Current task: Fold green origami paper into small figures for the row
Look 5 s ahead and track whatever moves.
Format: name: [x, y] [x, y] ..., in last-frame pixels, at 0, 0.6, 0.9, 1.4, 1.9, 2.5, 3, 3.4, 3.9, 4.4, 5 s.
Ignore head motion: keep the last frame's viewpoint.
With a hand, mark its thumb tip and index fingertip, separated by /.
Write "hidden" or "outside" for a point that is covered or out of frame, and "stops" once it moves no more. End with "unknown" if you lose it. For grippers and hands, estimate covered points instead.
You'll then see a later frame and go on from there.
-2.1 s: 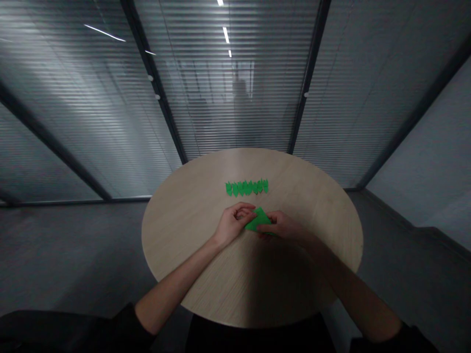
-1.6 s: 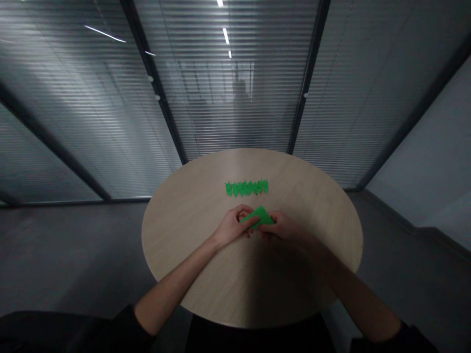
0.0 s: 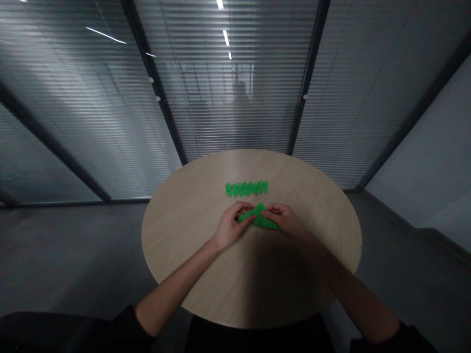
green origami paper sheet: [260, 216] [260, 213] [264, 213] [262, 210] [257, 210] [258, 206] [256, 201] [256, 206] [255, 208] [258, 216] [258, 221]
left hand: [255, 216]/[253, 209] [255, 218]/[253, 212] [253, 223]/[255, 219] [251, 218]/[254, 211] [246, 218]/[249, 209] [251, 215]/[252, 209] [251, 213]/[247, 213] [255, 217]/[246, 217] [255, 215]/[248, 200] [258, 217]/[255, 220] [259, 216]/[254, 219]
right hand: [260, 213]/[263, 216] [262, 212]/[262, 212] [268, 204]/[269, 204] [270, 205]/[274, 202] [269, 214]/[261, 207] [267, 211]/[265, 206] [266, 213]/[267, 210] [264, 214]/[268, 214] [262, 216]/[266, 215] [260, 214]/[263, 218] [260, 216]/[261, 217]

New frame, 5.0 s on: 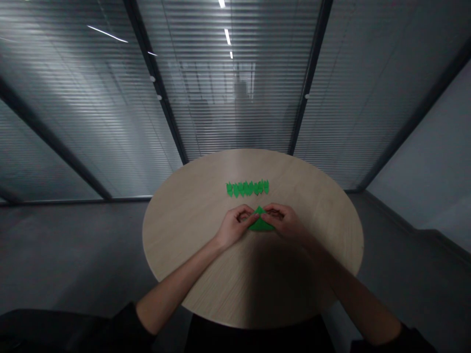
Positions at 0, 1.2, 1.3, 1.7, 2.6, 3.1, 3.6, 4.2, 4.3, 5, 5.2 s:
left hand: [261, 216]/[255, 219] [261, 215]/[258, 217] [260, 215]/[258, 218] [261, 215]/[259, 218] [260, 215]/[259, 219] [260, 215]/[261, 209] stops

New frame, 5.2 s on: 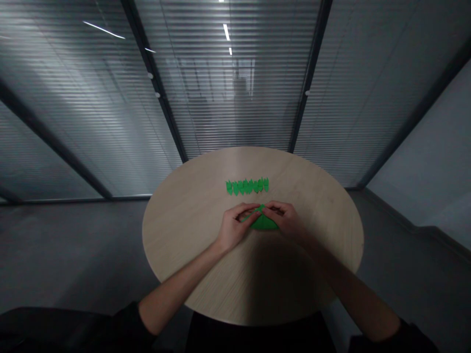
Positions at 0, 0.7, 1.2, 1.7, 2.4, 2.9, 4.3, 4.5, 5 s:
left hand: [259, 213]/[261, 208] [259, 212]/[261, 208] [260, 212]/[260, 207] [259, 212]/[260, 208] [259, 213]/[261, 208] [260, 213]/[262, 209] [250, 214]/[248, 212] [255, 225]/[257, 225] [267, 254]/[270, 237]

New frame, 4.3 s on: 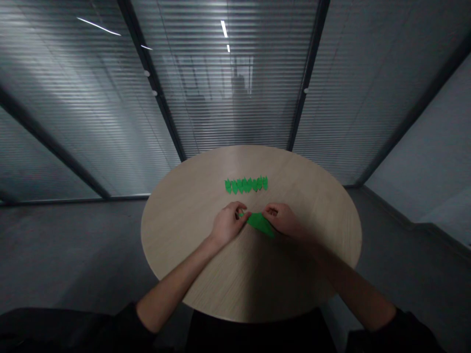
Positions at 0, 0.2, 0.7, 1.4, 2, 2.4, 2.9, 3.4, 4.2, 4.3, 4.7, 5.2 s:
left hand: [249, 212]/[247, 210] [254, 223]/[256, 224] [266, 252]/[269, 235] [265, 255]/[262, 231] [273, 260]/[270, 241] [273, 266]/[274, 236] [266, 258]/[264, 236] [263, 253]/[258, 234] [276, 273]/[275, 246] [276, 274]/[275, 247] [265, 258]/[265, 238] [265, 257]/[256, 232]

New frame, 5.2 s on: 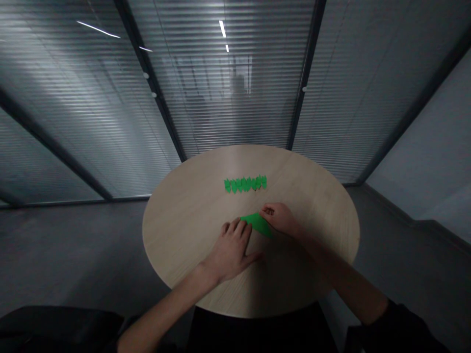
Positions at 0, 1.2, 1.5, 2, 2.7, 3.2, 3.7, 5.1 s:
green origami paper sheet: [257, 223] [257, 222] [257, 222] [256, 222] [256, 221] [255, 215] stops
left hand: [264, 255]/[255, 231] [261, 250]/[250, 229] [262, 250]/[254, 235] [266, 260]/[264, 238] [273, 269]/[273, 248] [246, 209]/[234, 198] [255, 214]/[254, 220] [259, 219]/[257, 225]
right hand: [261, 213]/[262, 218] [261, 212]/[263, 218] [261, 213]/[262, 218] [260, 213]/[262, 218] [261, 213]/[262, 218] [260, 205]/[261, 210] [258, 207]/[258, 208] [258, 208]/[262, 215]

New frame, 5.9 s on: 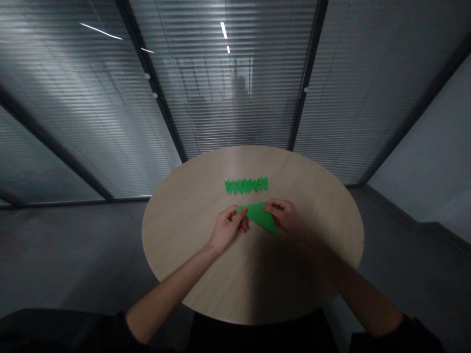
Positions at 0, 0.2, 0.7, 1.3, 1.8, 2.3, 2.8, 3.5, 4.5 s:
green origami paper sheet: [260, 214] [260, 213] [255, 214] [257, 214] [257, 212] [256, 218] [256, 209] [255, 211] [254, 205]
left hand: [249, 208]/[245, 221] [243, 205]/[243, 219] [233, 200]/[233, 207] [263, 224]/[252, 206] [263, 225]/[255, 204] [264, 232]/[258, 208] [248, 212]/[245, 202] [245, 218]/[247, 213] [254, 215]/[243, 203]
right hand: [262, 206]/[267, 214] [262, 205]/[265, 213] [259, 208]/[263, 215] [256, 212]/[264, 217] [257, 219]/[262, 221] [257, 225]/[257, 225] [264, 204]/[270, 204] [270, 214]/[264, 206] [258, 210]/[260, 202]

